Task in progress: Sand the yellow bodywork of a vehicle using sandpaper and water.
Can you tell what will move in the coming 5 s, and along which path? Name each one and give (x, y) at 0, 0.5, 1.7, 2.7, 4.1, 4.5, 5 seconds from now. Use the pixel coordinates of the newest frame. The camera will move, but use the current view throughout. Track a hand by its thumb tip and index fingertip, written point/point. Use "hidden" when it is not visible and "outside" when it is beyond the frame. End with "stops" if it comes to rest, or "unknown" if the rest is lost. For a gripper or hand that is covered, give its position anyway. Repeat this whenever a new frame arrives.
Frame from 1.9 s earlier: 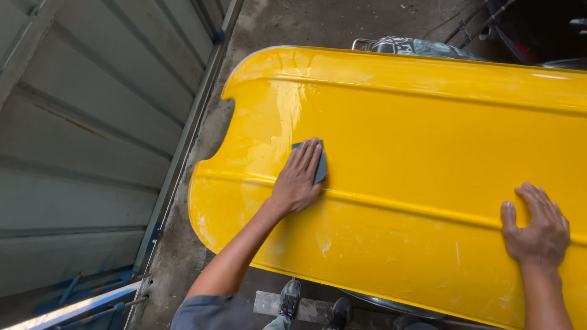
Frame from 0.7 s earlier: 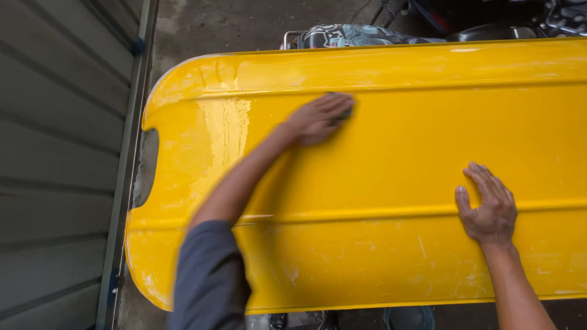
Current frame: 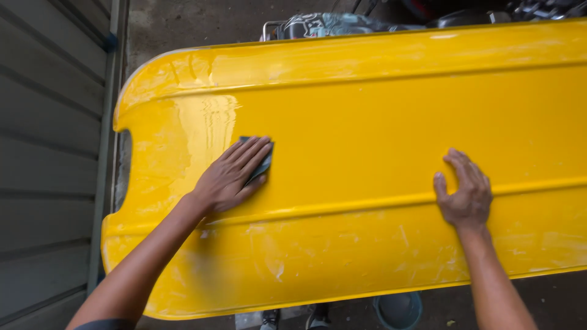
dark gray sandpaper piece: (257, 157) (264, 132) (322, 102) (236, 105) (314, 106) (319, 110) (328, 180)
left hand: (283, 167)/(286, 130) (281, 154)/(289, 125) (330, 112)/(318, 84) (259, 114)/(243, 87) (318, 121)/(318, 101) (325, 130)/(327, 93) (332, 197)/(348, 177)
right hand: (441, 172)/(449, 155) (440, 170)/(447, 154) (451, 179)/(458, 171) (453, 172)/(461, 161) (438, 179)/(446, 162) (434, 180)/(445, 163) (457, 199)/(481, 181)

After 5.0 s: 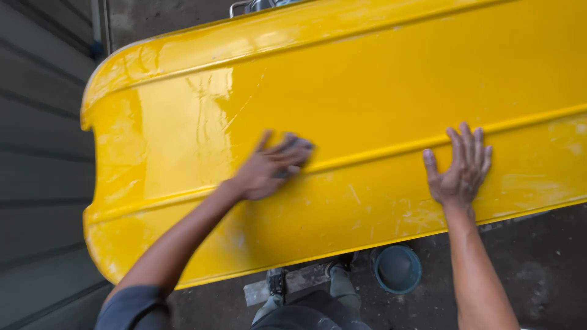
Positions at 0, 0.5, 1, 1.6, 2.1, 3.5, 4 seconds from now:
dark gray sandpaper piece: (294, 154) (259, 162) (301, 157) (309, 157) (332, 153) (355, 142) (409, 100)
left hand: (300, 169)/(314, 148) (270, 180)/(281, 152) (308, 170)/(321, 147) (319, 176)/(332, 150) (338, 176)/(352, 147) (342, 149)/(344, 137) (291, 155)/(280, 135)
right hand: (425, 149)/(447, 127) (424, 143)/(445, 120) (427, 140)/(455, 117) (449, 142)/(493, 111) (463, 132)/(503, 106) (364, 137)/(366, 135) (417, 116)/(426, 106)

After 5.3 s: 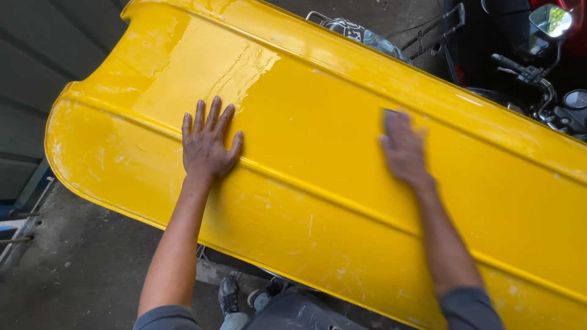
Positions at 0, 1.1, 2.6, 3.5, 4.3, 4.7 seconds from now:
dark gray sandpaper piece: (394, 123) (406, 144) (287, 151) (193, 123) (361, 181) (271, 139)
left hand: (240, 139)/(232, 109) (240, 135)/(231, 105) (229, 135)/(220, 108) (167, 126)/(153, 104) (180, 118)/(167, 96) (235, 107)/(225, 92)
right hand: (375, 142)/(386, 117) (389, 150)/(395, 124) (292, 162)/(280, 142) (211, 153)/(198, 132) (358, 201)/(349, 181) (272, 164)/(272, 140)

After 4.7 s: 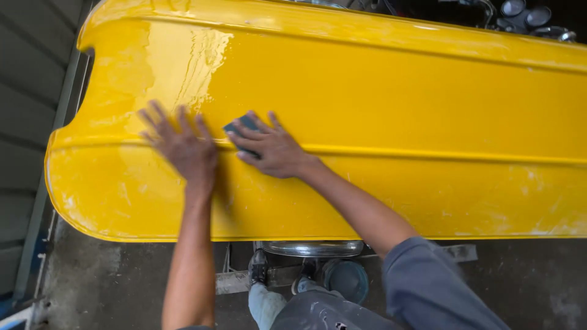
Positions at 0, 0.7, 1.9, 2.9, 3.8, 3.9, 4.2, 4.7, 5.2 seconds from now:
dark gray sandpaper piece: (244, 133) (382, 139) (543, 137) (486, 134) (227, 126) (277, 136) (259, 140) (261, 155) (289, 128)
left hand: (197, 116)/(182, 106) (267, 96)/(246, 72) (288, 91)/(264, 67) (209, 127)/(187, 104) (185, 144)/(160, 123) (184, 146)/(160, 125) (177, 148)/(153, 127) (164, 151)/(144, 129) (163, 148)/(142, 127)
right hand: (255, 156)/(246, 134) (382, 157)/(377, 144) (508, 138)/(519, 126) (439, 138)/(449, 116) (236, 152)/(227, 129) (281, 157)/(272, 136) (258, 163)/(246, 141) (268, 183)/(251, 166) (291, 159)/(276, 138)

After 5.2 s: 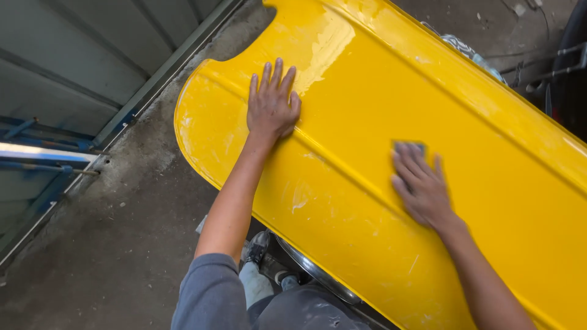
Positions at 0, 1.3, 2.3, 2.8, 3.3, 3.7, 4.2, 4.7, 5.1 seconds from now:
dark gray sandpaper piece: (409, 154) (380, 69) (354, 16) (337, 17) (327, 17) (332, 10) (312, 23) (316, 52) outside
left hand: (295, 98)/(292, 71) (296, 100)/(292, 74) (294, 87)/(285, 62) (286, 85)/(277, 66) (286, 84)/(278, 64) (286, 85)/(278, 64) (289, 76)/(272, 58) (299, 83)/(277, 58) (297, 81)/(273, 51)
right hand: (390, 180)/(390, 154) (363, 84)/(374, 64) (343, 47)/(343, 26) (326, 39)/(326, 21) (319, 49)/(318, 31) (321, 33)/(320, 16) (306, 55)/(304, 38) (316, 63)/(312, 44) (310, 20)/(307, 8)

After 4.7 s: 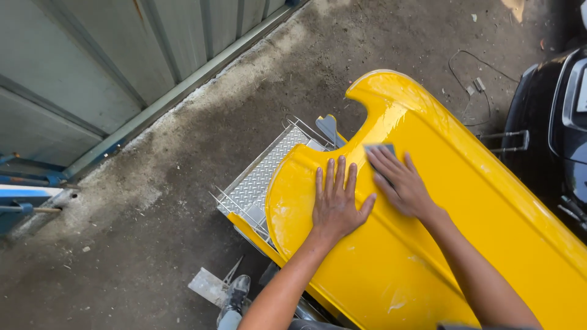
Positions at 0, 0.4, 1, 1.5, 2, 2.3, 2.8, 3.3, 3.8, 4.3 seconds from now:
dark gray sandpaper piece: (380, 155) (374, 92) (400, 177) (411, 222) (410, 213) (329, 144) (318, 136) (408, 125) (430, 148) (459, 207)
left hand: (371, 195)/(350, 162) (373, 197)/(354, 160) (360, 195)/(347, 163) (357, 191)/(347, 159) (353, 179)/(348, 160) (328, 169)/(322, 154) (318, 177)/(306, 155) (320, 180)/(309, 157) (317, 176)/(308, 152) (345, 171)/(332, 143)
right hand: (379, 167)/(376, 145) (370, 113)/(367, 96) (385, 196)/(389, 169) (401, 231)/(407, 204) (401, 229)/(398, 202) (338, 168)/(330, 151) (326, 157)/(317, 142) (398, 142)/(396, 123) (417, 163)/(421, 143) (442, 226)/(451, 204)

